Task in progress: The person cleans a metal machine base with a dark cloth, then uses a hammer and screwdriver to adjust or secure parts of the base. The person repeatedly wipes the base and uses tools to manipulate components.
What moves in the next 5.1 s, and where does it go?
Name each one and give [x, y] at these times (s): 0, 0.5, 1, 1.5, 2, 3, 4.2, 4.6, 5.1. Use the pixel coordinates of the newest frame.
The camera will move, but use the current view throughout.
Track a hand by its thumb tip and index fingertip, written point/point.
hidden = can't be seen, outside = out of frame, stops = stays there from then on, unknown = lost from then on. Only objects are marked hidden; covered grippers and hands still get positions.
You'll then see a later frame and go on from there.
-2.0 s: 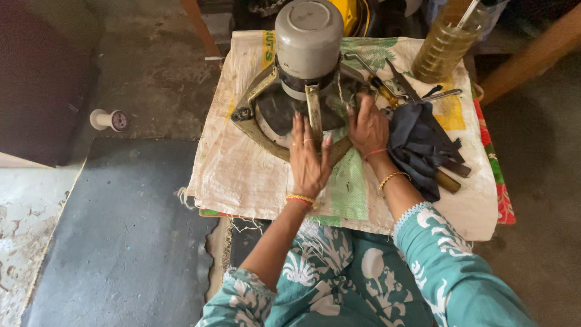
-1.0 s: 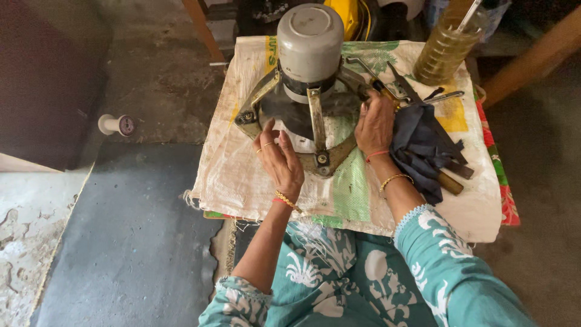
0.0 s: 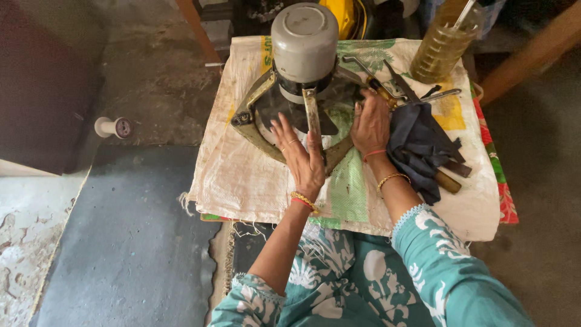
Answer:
wooden-handled hammer: [446, 181] [446, 181] [446, 181] [446, 181] [446, 181] [446, 181] [446, 181] [446, 181] [405, 156]
dark navy cloth: [419, 146] [419, 146] [419, 146] [419, 146] [419, 146] [419, 146] [419, 146] [431, 151] [432, 147]
left hand: [310, 133]/[280, 116] [327, 137]/[295, 105] [304, 131]/[270, 114] [296, 139]/[283, 131] [311, 137]/[288, 121] [303, 134]/[292, 107] [266, 129]/[250, 116] [269, 128]/[250, 117] [269, 127]/[255, 120]
right hand: [358, 101]/[365, 90] [357, 102]/[364, 95] [362, 104]/[364, 91] [363, 106]/[364, 93] [360, 105]/[363, 93] [362, 119]/[360, 104] [361, 116]/[362, 98] [395, 103]/[389, 102] [376, 151]/[388, 137]

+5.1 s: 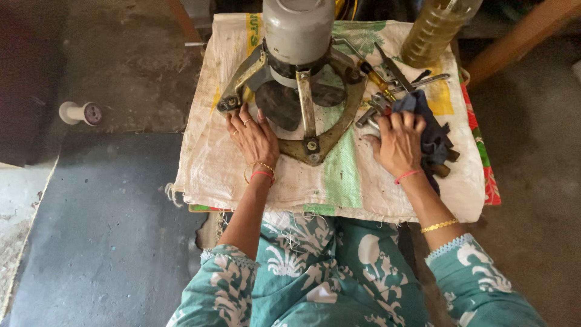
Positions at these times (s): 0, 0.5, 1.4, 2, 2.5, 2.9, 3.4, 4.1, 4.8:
wooden-handled hammer: [399, 141] [427, 66] [365, 93] [363, 79] [357, 109] [346, 102] [336, 124] [338, 120] [343, 117]
dark navy cloth: [427, 132] [398, 124] [401, 119] stops
left hand: [260, 112]/[245, 104] [260, 112]/[248, 106] [260, 112]/[252, 111] [260, 112]/[255, 111] [260, 112]/[256, 111] [262, 113]/[257, 112] stops
right hand: [369, 136]/[381, 122] [426, 59]/[427, 51] [321, 104]/[326, 94] [324, 101]/[329, 88] [313, 125]/[316, 105] [295, 103]/[309, 92] [289, 109]/[303, 103] [293, 107]/[305, 101] [294, 103]/[307, 98]

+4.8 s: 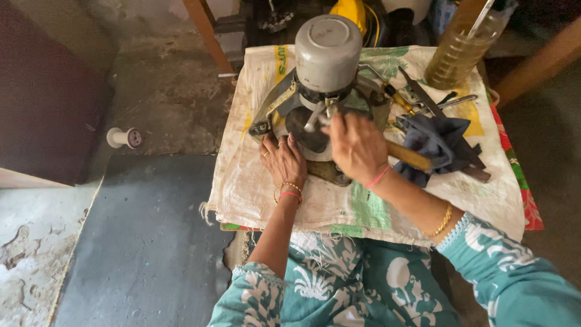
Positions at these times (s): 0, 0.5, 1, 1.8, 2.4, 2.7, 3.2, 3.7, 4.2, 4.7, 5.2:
wooden-handled hammer: [372, 141] [389, 153] [340, 152] [375, 131] [373, 127] [357, 137] [309, 145] [288, 133] [289, 137] [291, 132] [303, 137]
left hand: [291, 136]/[286, 137] [292, 135]/[287, 136] [292, 137]/[288, 135] [291, 136]/[287, 136] [291, 136]/[288, 137] [291, 136]/[286, 138] [308, 143]/[308, 145] [284, 117]/[279, 109] [284, 126]/[260, 115] [293, 122]/[264, 110] [299, 119]/[279, 101]
right hand: [323, 128]/[335, 123] [389, 113]/[381, 112] [335, 158]/[343, 142] [374, 133]/[379, 125] [370, 131]/[375, 127] [349, 137]/[358, 130] [323, 157]/[317, 145] [375, 135]/[387, 128] stops

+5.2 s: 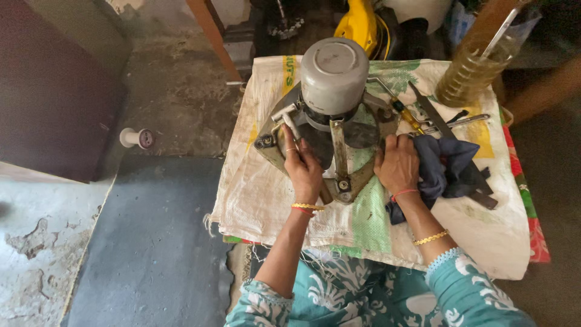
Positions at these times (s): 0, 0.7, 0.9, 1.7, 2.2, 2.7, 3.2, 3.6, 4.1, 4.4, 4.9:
wooden-handled hammer: [304, 156] [285, 139] [292, 150] [400, 132] [402, 132] [390, 129] [417, 146] [408, 148] [400, 144] [400, 141] [423, 149]
left hand: [301, 138]/[280, 121] [286, 124]/[275, 103] [296, 140]/[265, 121] [338, 128]/[297, 80] [331, 130]/[297, 103] [330, 129]/[296, 100] [326, 128]/[292, 103] [325, 123]/[293, 98] [326, 126]/[293, 110] stops
right hand: [378, 151]/[389, 142] [381, 150]/[393, 144] [384, 139]/[396, 132] [413, 127]/[386, 137] [408, 128]/[384, 142] [393, 124]/[376, 141] [411, 138]/[411, 155] [395, 154]/[405, 161] [390, 146]/[402, 148] [391, 149]/[404, 152] [411, 152]/[411, 155]

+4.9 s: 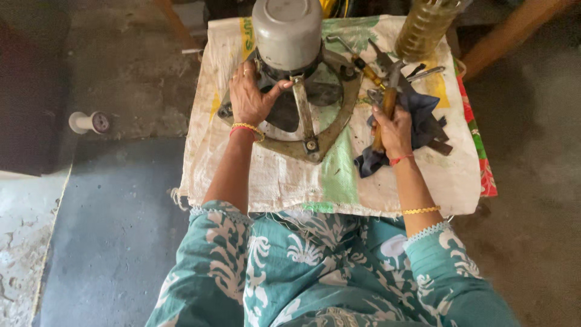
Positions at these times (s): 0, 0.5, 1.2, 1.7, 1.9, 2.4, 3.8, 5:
exhaust fan with grey motor and black blades: [291, 82] [291, 85] [291, 84] [292, 81] [292, 83] [293, 83] [305, 79] [305, 79]
wooden-handled hammer: [388, 104] [361, 116] [366, 120] stops
dark navy cloth: [418, 120] [418, 120] [418, 120] [398, 148] [418, 132] stops
yellow and black screwdriver: [369, 72] [369, 72] [369, 72] [369, 72] [369, 72] [385, 62] [308, 104] hidden
left hand: [291, 85]/[256, 69] [289, 83]/[255, 63] [290, 84]/[257, 73] [290, 82]/[257, 71] [289, 82]/[257, 71] [289, 81]/[252, 56] [325, 95]/[320, 100] [358, 86]/[353, 112]
right hand: [376, 109]/[376, 113] [350, 127]/[370, 116] [394, 88]/[408, 78] [371, 136]/[386, 130] [395, 100]/[398, 108] [389, 83]/[394, 78] [379, 99]/[389, 103] [380, 101]/[388, 104]

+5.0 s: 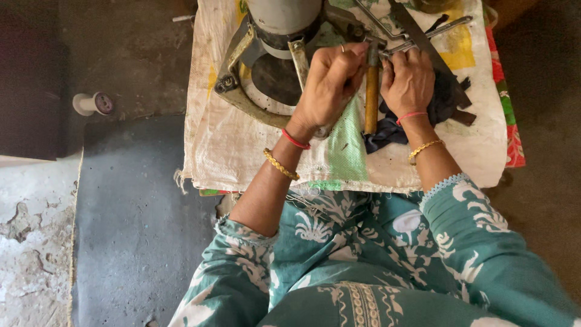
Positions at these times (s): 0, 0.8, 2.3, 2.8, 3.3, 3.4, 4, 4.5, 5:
left hand: [355, 48]/[351, 81] [339, 46]/[341, 72] [312, 105]/[312, 73] [327, 88]/[328, 86] [330, 86]/[335, 83] [329, 89]/[335, 85] [340, 93]/[343, 81] [335, 83]/[322, 61] [336, 89]/[338, 81]
right hand: [386, 63]/[396, 66] [384, 65]/[394, 68] [289, 42]/[285, 75] [274, 60]/[282, 79] [298, 28]/[299, 65] [297, 28]/[296, 66] [338, 4]/[323, 34] [270, 56]/[274, 72] [275, 34]/[283, 69]

